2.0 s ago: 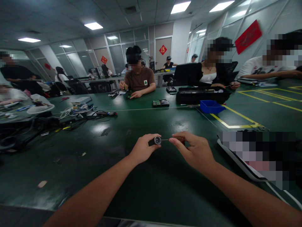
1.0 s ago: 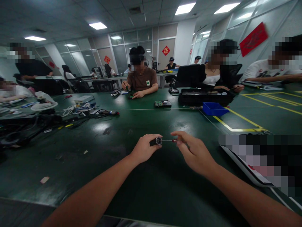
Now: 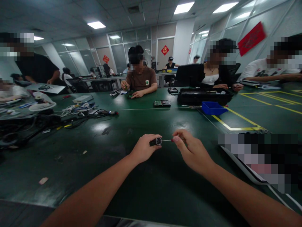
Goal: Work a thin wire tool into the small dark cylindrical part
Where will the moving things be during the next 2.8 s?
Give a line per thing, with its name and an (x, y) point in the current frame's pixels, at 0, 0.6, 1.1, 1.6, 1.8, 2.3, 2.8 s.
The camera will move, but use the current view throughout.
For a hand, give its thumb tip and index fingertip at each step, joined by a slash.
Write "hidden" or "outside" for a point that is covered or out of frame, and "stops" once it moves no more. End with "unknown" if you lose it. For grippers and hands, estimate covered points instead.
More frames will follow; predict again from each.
small dark cylindrical part with silver rim: (156, 142) (157, 140) (157, 141) (156, 141) (156, 139) (153, 140) (158, 148)
thin red-handled screwdriver: (173, 140) (177, 135) stops
small round dark insert: hidden hidden hidden hidden (162, 144) (162, 150) hidden
left hand: (161, 146)/(163, 138) (161, 145)/(163, 136) (160, 145)/(163, 135) (160, 146)/(163, 136) (159, 144)/(161, 135) (161, 143)/(159, 137) (165, 153)/(161, 146)
right hand: (174, 137)/(172, 138) (183, 127)/(179, 132) (182, 131)/(178, 132) (178, 134)/(176, 134) stops

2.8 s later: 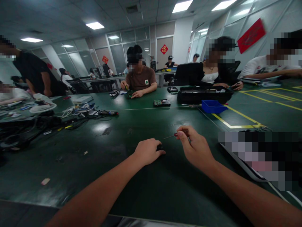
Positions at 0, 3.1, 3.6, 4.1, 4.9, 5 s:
thin red-handled screwdriver: (176, 134) (175, 135) (175, 135) (174, 136) (176, 140) (176, 142)
right hand: (179, 132)/(176, 132) (177, 132)/(174, 133) (177, 132)/(174, 134) (174, 134)/(172, 134) (175, 135)/(175, 140) (176, 135)/(175, 138)

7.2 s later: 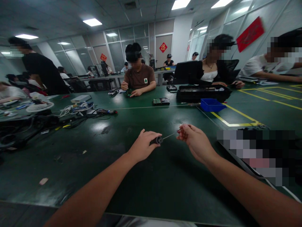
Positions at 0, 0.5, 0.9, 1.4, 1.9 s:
small dark cylindrical part with silver rim: (157, 141) (156, 142) (155, 142) (151, 135) (159, 144)
left hand: (159, 145)/(163, 136) (158, 147)/(162, 137) (158, 146)/(161, 136) (157, 137)/(155, 135) (165, 147)/(161, 145)
right hand: (181, 125)/(179, 129) (178, 129)/(175, 132) stops

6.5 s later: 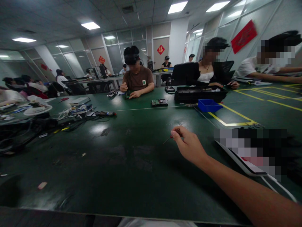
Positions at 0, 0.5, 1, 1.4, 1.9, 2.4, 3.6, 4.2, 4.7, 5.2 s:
small dark cylindrical part with silver rim: hidden hidden (31, 142) (109, 128) (159, 139) (157, 139) stops
right hand: (173, 132)/(171, 134) (172, 132)/(171, 134) (172, 132)/(170, 135) (171, 134)/(169, 132) (171, 136)/(171, 139) (176, 133)/(173, 130) (177, 135)/(173, 130) (178, 127)/(175, 129) (181, 127)/(177, 130) (176, 131)/(174, 132)

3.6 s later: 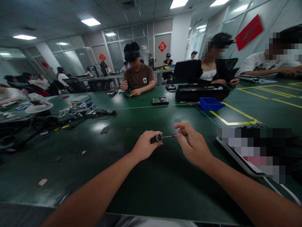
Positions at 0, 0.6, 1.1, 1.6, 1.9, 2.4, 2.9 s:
small dark cylindrical part with silver rim: (157, 138) (157, 138) (157, 138) (156, 138) (154, 135) (154, 145) (155, 145)
left hand: (162, 143)/(163, 134) (161, 143)/(163, 133) (161, 142)/(163, 133) (160, 142)/(163, 133) (159, 139)/(159, 131) (164, 151)/(162, 144) (162, 148)/(161, 145)
right hand: (177, 133)/(173, 129) (179, 126)/(175, 128) (181, 125)/(178, 128) (177, 130)/(175, 131) stops

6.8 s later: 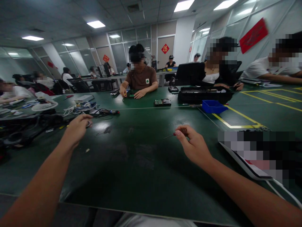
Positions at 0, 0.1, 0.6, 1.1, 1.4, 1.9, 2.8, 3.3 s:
small dark cylindrical part with silver rim: hidden (106, 123) (156, 136) (155, 139) stops
thin red-handled screwdriver: (175, 134) (175, 133) (175, 136) (175, 136) (173, 136) (172, 136) (172, 139) (171, 140)
right hand: (176, 131)/(174, 132) (176, 132)/(174, 131) (173, 135)/(173, 136) (178, 135)/(176, 131) (177, 136)/(173, 132) (176, 137)/(173, 133) (173, 142)/(169, 139) (173, 140)/(168, 137)

